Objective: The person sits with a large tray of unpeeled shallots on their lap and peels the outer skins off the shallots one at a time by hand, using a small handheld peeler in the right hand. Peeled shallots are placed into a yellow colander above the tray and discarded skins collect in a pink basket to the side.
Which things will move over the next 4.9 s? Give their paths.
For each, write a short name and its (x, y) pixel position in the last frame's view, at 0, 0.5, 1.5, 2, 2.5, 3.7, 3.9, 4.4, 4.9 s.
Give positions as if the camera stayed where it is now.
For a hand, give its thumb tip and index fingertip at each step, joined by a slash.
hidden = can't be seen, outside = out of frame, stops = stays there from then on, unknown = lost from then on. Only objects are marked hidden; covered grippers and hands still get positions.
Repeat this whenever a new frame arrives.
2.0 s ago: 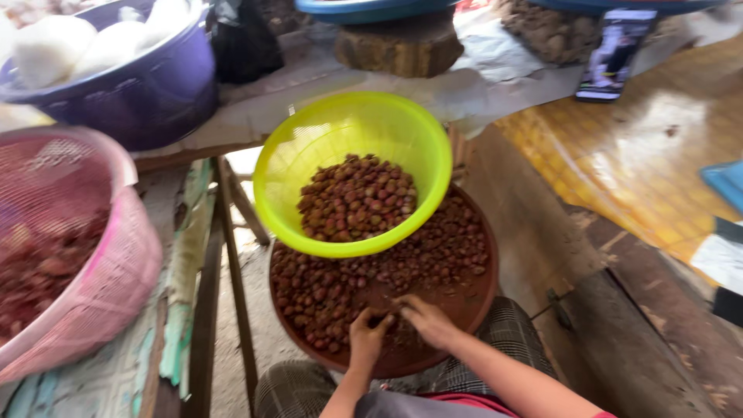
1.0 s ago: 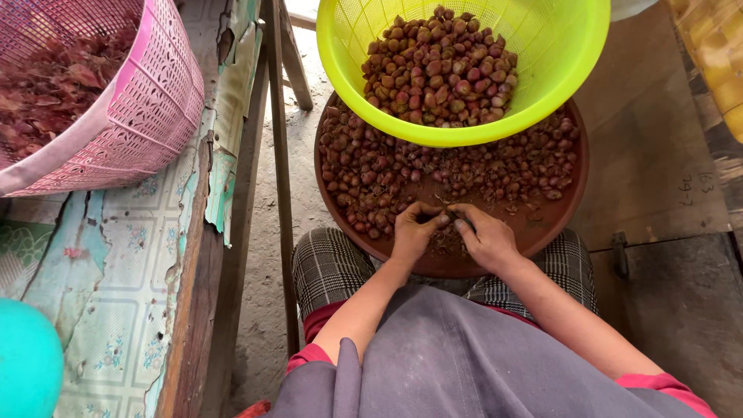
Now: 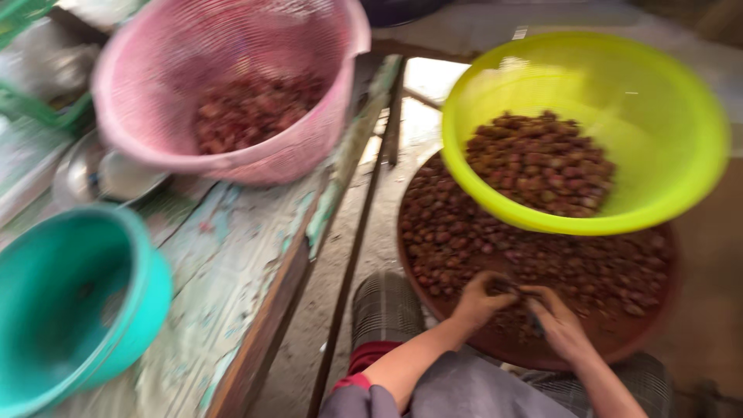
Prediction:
small teal-handled peeling knife: (531, 313) (529, 307) (533, 315) (529, 308) (539, 321) (536, 304) (534, 306) (541, 303) (545, 290)
right hand: (532, 302)/(524, 290) (533, 299)/(523, 289) (533, 303)/(526, 294) (532, 302)/(524, 289) (537, 304)/(527, 286) (534, 299)/(530, 283) (531, 306)/(526, 286) (522, 303)/(529, 293) (525, 292)/(531, 265)

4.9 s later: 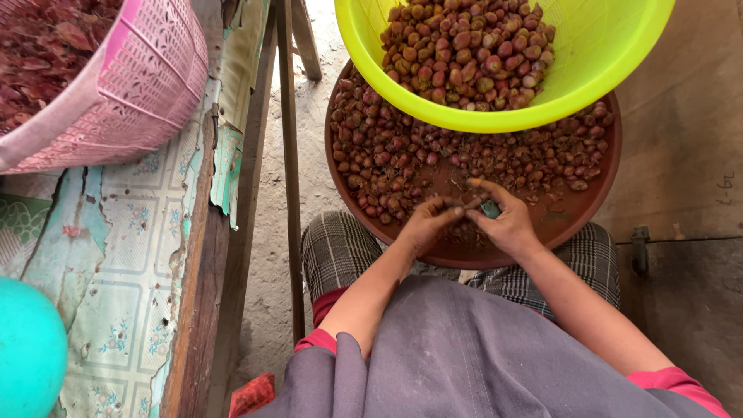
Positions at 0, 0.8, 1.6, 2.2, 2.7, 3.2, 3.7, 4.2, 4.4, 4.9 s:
small teal-handled peeling knife: (488, 207) (450, 171) (445, 187) (446, 206) (446, 207) (436, 169) (441, 176) (440, 189) (444, 192) (446, 194)
small brownish shallot: hidden hidden (429, 181) (431, 200) (431, 203) (403, 185) (406, 185) (405, 192) (409, 193) (413, 196)
small reddish shallot: hidden hidden hidden hidden hidden hidden (427, 172) (427, 187) (429, 189) (431, 191)
left hand: (457, 211)/(461, 206) (426, 182)/(421, 168) (411, 187)/(409, 176) (430, 202)/(427, 192) (430, 207)/(425, 202) (404, 183)/(405, 191) (419, 178)/(426, 175) (423, 189)/(423, 187) (425, 191)/(425, 188) (432, 193)/(427, 194)
right hand: (469, 214)/(472, 184) (432, 180)/(432, 171) (427, 192)/(429, 185) (444, 211)/(442, 190) (441, 208)/(441, 202) (431, 173)/(437, 163) (427, 179)/(434, 174) (438, 195)/(437, 183) stops

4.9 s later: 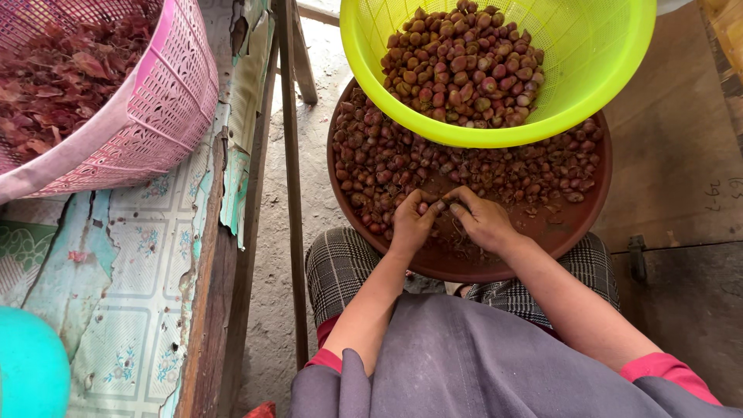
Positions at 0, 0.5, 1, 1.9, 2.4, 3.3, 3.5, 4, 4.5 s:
small teal-handled peeling knife: (456, 204) (459, 207) (458, 205) (461, 216) (459, 210) (471, 202) (478, 197) (479, 199) (468, 202)
left hand: (441, 204)/(436, 205) (436, 200)/(432, 196) (436, 201)/(434, 193) (439, 205)/(433, 197) (439, 204)/(430, 197) (451, 217)/(446, 204) (447, 210)/(445, 197) (444, 212)/(448, 202) (434, 200)/(430, 195)
right hand: (454, 208)/(451, 196) (457, 207)/(451, 195) (457, 204)/(449, 192) (460, 208)/(449, 195) (459, 208)/(449, 193) (454, 202)/(457, 199) (459, 199)/(462, 191) stops

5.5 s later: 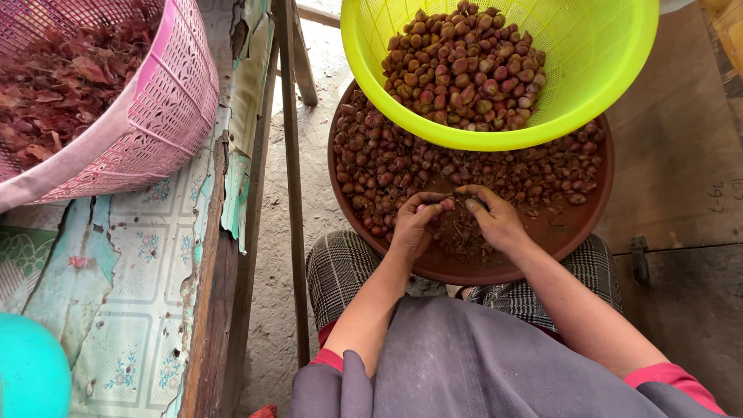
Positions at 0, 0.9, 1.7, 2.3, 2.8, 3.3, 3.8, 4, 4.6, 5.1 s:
small teal-handled peeling knife: (475, 203) (478, 201) (487, 244) (504, 211) (488, 221) (485, 244) (497, 241) (505, 237) (516, 229) (521, 234)
small reddish shallot: (448, 204) (447, 206) (459, 238) hidden hidden hidden hidden hidden hidden hidden
small red-brown shallot: hidden hidden hidden hidden (456, 214) (471, 236) (481, 234) (491, 235) stops
left hand: (439, 205)/(440, 197) (442, 205)/(443, 197) (391, 184)/(394, 178) (441, 217)/(435, 202) (451, 218)/(450, 203) (466, 238)/(460, 233) (477, 236)/(471, 231) (485, 236)/(480, 230) (480, 236)/(479, 231) (484, 228)/(485, 227)
right hand: (469, 202)/(462, 190) (464, 205)/(466, 178) (468, 243)/(455, 229) (488, 205)/(482, 179) (475, 221)/(476, 210) (481, 251)/(479, 231) (491, 243)/(488, 234) (497, 237)/(494, 232) (503, 232)/(508, 206) (502, 238)/(502, 231)

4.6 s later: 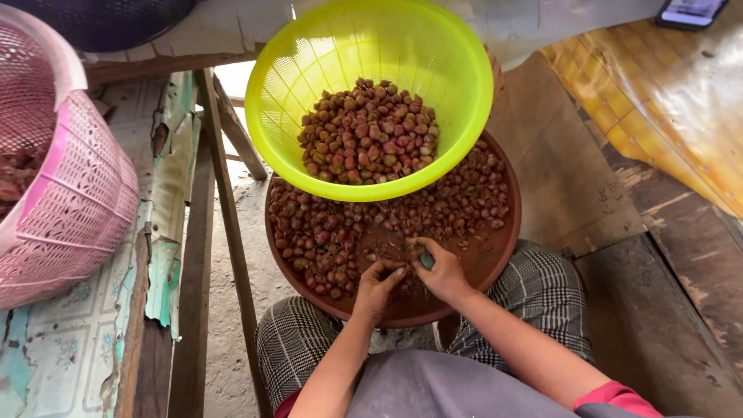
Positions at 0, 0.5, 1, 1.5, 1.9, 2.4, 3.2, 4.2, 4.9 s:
small teal-handled peeling knife: (425, 259) (428, 263) (435, 257) (436, 252) (443, 244) (445, 240) (447, 241) (444, 248) (443, 249)
left hand: (401, 272)/(400, 268) (402, 264)/(404, 263) (410, 264)/(409, 258) (410, 265)/(406, 258) (397, 219)/(396, 204) (426, 248)/(424, 243) (407, 222)/(396, 218) (428, 250)/(421, 248) (428, 260)/(424, 247)
right hand: (414, 264)/(413, 239) (411, 270)/(411, 263) (418, 261)/(416, 250) (422, 258)/(425, 248) (429, 246)/(430, 237) (431, 242)/(431, 238) (442, 242)/(436, 232) (441, 254)/(433, 242) (431, 253)/(437, 242)

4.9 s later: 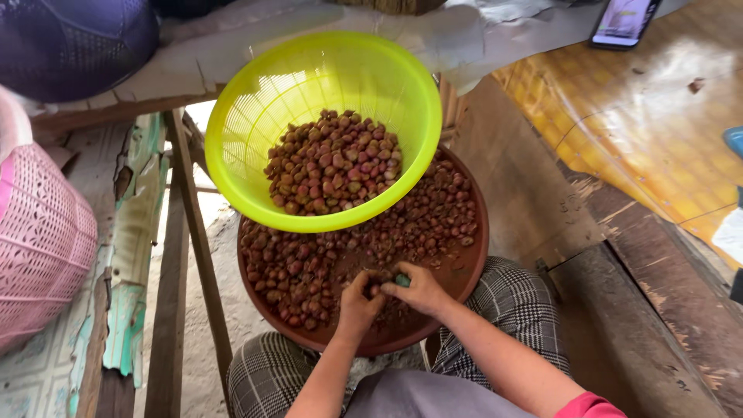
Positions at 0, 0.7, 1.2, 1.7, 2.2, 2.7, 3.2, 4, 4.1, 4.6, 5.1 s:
small teal-handled peeling knife: (399, 279) (405, 274) (415, 277) (431, 265) (419, 255) (403, 267) (404, 270) (403, 274) (403, 274) (392, 252) (377, 257)
small tan shallot: hidden hidden (398, 264) (415, 246) (405, 245) (388, 264) (389, 273) (387, 275) (386, 276) (374, 268) (363, 260)
left hand: (385, 291)/(381, 278) (381, 284)/(380, 280) (389, 281)/(393, 282) (369, 174)/(318, 143) (382, 257)/(388, 249) (387, 267)/(386, 266) (387, 278)/(386, 275) (381, 270)/(388, 275) (386, 273)/(391, 273) (350, 263)/(351, 257) (362, 264)/(363, 261)
right hand: (387, 284)/(393, 272) (389, 277)/(393, 270) (400, 280)/(396, 264) (415, 262)/(415, 248) (404, 256)/(407, 242) (391, 274)/(392, 264) (394, 276)/(392, 258) (388, 280)/(393, 276) (389, 278)/(393, 274) (386, 258)/(395, 246) (364, 261)/(368, 248)

